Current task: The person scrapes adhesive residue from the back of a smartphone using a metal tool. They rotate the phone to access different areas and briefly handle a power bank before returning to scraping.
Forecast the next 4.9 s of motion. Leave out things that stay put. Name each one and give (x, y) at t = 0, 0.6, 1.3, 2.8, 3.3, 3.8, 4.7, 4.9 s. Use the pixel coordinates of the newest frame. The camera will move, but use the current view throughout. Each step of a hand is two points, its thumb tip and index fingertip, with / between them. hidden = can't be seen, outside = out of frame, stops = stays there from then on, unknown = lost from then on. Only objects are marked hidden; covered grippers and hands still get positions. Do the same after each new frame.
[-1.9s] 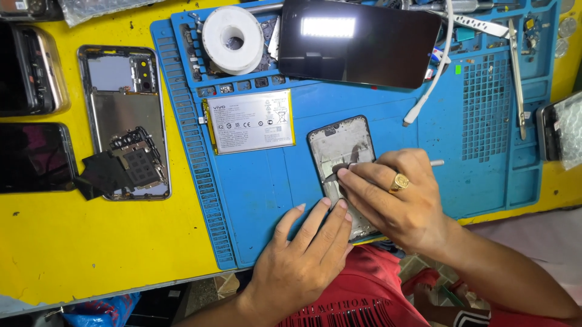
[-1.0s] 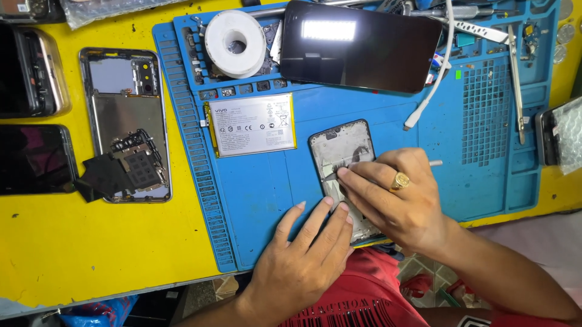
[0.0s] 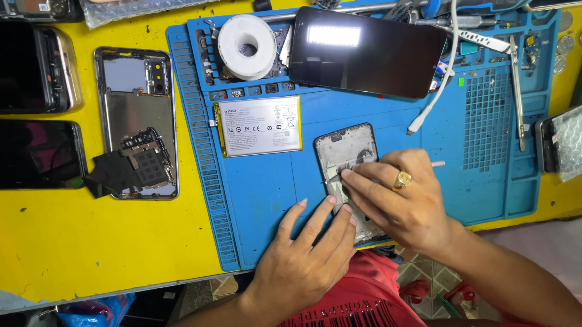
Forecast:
gray smartphone frame: (354, 185) (354, 185) (353, 184) (352, 184) (352, 183) (354, 188) (361, 202) (361, 202)
silver metal scraping knife: (389, 171) (387, 159) (386, 153) (384, 144) (384, 146) (400, 166) (465, 153) (461, 139)
left hand: (354, 246)/(352, 228) (353, 244)/(353, 225) (353, 241)/(353, 225) (354, 245)/(351, 226) (355, 246)/(352, 226) (358, 260)/(352, 240) (246, 301)/(247, 294) (347, 229)/(369, 219)
right hand: (346, 185)/(345, 173) (342, 169)/(340, 159) (339, 160)/(339, 153) (335, 154)/(337, 144) (336, 152)/(338, 144) (359, 170)/(359, 159) (431, 144)/(418, 124) (426, 139)/(416, 114)

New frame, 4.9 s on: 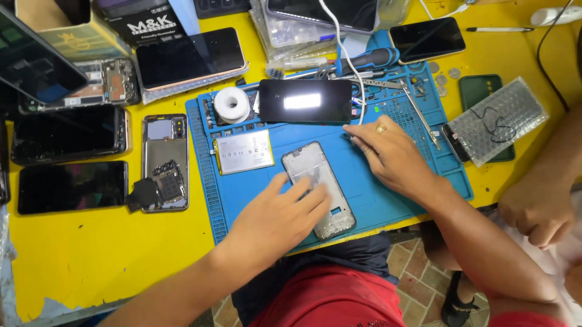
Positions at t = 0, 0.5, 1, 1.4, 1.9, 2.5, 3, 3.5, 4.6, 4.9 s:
gray smartphone frame: (318, 191) (341, 200) (340, 174) (334, 175) (332, 174) (327, 180) (327, 180) (327, 180) (335, 171) (335, 171)
silver metal scraping knife: (377, 138) (411, 120) (400, 137) (354, 180) (334, 181) (327, 130) (340, 125) (361, 114) (338, 184) (337, 185)
left hand: (310, 209)/(325, 199) (312, 203)/(339, 183) (332, 203)/(334, 148) (292, 214)/(300, 171) (291, 204)/(296, 173) (262, 159)/(276, 153) (254, 154)/(262, 143) (268, 167)/(273, 159) (297, 206)/(296, 172) (297, 207)/(297, 175)
right hand: (355, 142)/(345, 127) (392, 117)/(384, 113) (381, 142)/(370, 135) (339, 189)/(327, 179) (317, 190)/(310, 180) (311, 128)/(307, 129) (322, 126)/(315, 120) (346, 113)/(362, 72) (323, 196)/(312, 184) (315, 198)/(309, 187)

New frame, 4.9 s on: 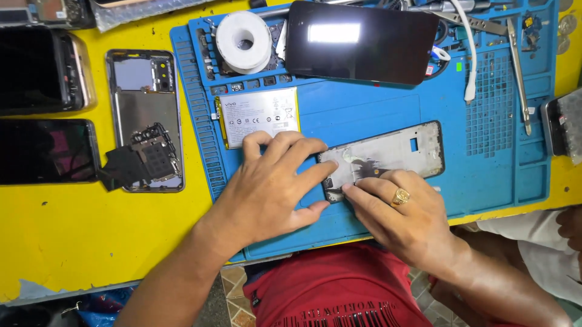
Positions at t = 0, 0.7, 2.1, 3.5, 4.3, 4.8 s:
silver metal scraping knife: (387, 189) (383, 188) (388, 196) (405, 170) (414, 195) (416, 193)
left hand: (325, 205)/(332, 166) (322, 177)/(335, 166) (324, 178)/(336, 167) (318, 185)/(337, 175) (332, 214)/(329, 215) unknown
right hand: (353, 200)/(347, 187) (354, 193)/(344, 181) (354, 207)/(346, 192) (374, 191)/(365, 180) (386, 200)/(375, 192) (395, 191)/(387, 186)

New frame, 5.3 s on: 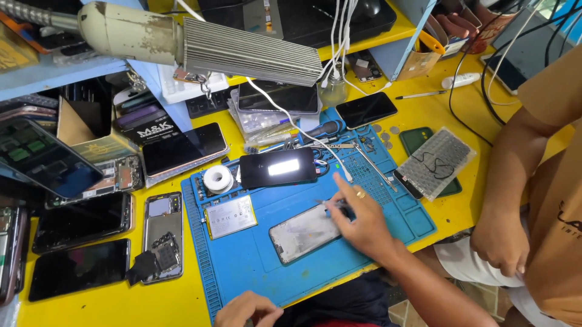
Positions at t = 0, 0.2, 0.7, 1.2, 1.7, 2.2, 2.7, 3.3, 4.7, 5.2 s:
silver metal scraping knife: (340, 203) (318, 237) (297, 249) (303, 218) (294, 194) (303, 223) (306, 232) (305, 233) (303, 224) (301, 223)
left hand: (279, 302)/(279, 305) (276, 271)/(267, 247) (253, 276)/(255, 283) outside (258, 205)/(264, 198) (263, 228)/(263, 226) (274, 245)/(274, 227) stops
right hand: (328, 208)/(336, 174) (301, 246)/(299, 216) (285, 257)/(277, 232) (287, 223)/(275, 214) (279, 200)/(275, 200) (290, 235)/(283, 231) (291, 248)/(285, 240) (289, 246)/(284, 241) (285, 244)/(284, 243) (285, 243)/(281, 241)

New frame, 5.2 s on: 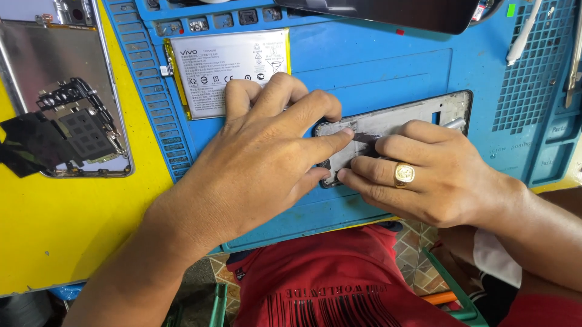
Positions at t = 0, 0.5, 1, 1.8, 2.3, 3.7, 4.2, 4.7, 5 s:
gray smartphone frame: (393, 139) (393, 139) (394, 139) (393, 140) (393, 139) (393, 141) (393, 141) (398, 135) (429, 137)
silver metal scraping knife: (400, 152) (403, 145) (412, 156) (412, 160) (410, 159) (407, 162) (406, 160) outside outside
left hand: (319, 173)/(341, 144) (320, 178)/(340, 146) (320, 178)/(344, 142) (320, 181)/(345, 141) (321, 179)/(344, 142) (322, 178)/(345, 143) (322, 168)/(342, 146) (391, 164)/(416, 104) (412, 192)/(417, 171)
right hand: (351, 178)/(345, 173) (360, 176)/(346, 173) (362, 180)/(349, 176) (364, 184)/(348, 177) (364, 178)/(348, 174) (367, 182)/(349, 174) (364, 183)/(349, 177) (564, 131)/(570, 124) (565, 157)/(564, 150)

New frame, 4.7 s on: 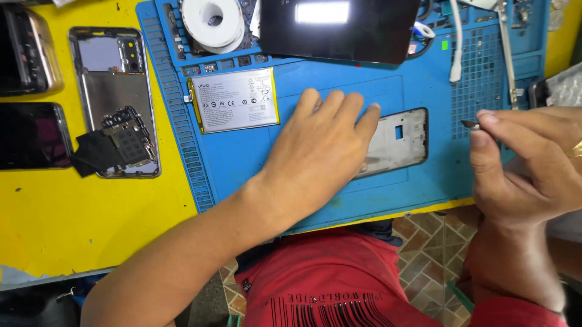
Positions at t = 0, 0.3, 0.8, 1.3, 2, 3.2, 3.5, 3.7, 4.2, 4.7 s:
gray smartphone frame: (371, 145) (386, 143) (296, 243) (300, 236) (287, 231) (262, 200) (262, 190) (257, 160) (255, 140) (253, 142)
silver metal scraping knife: (514, 138) (530, 161) (377, 166) (367, 169) (365, 166) (362, 156) stops
left hand: (360, 165)/(368, 115) (356, 174)/(358, 158) (331, 297)/(279, 191) (333, 257)/(293, 190) (329, 255)/(288, 181) (297, 243)/(273, 155) (307, 237)/(285, 164) (295, 213)/(265, 131) (282, 180)/(264, 120) (279, 184)/(262, 113)
right hand: (477, 128)/(483, 123) (491, 151)/(492, 146) (339, 181)/(334, 167) (329, 184)/(322, 171) (332, 182)/(320, 169) (327, 170)/(317, 160) (326, 168)/(316, 159) (329, 169)/(316, 159) (331, 169)/(316, 156) (327, 170)/(323, 160)

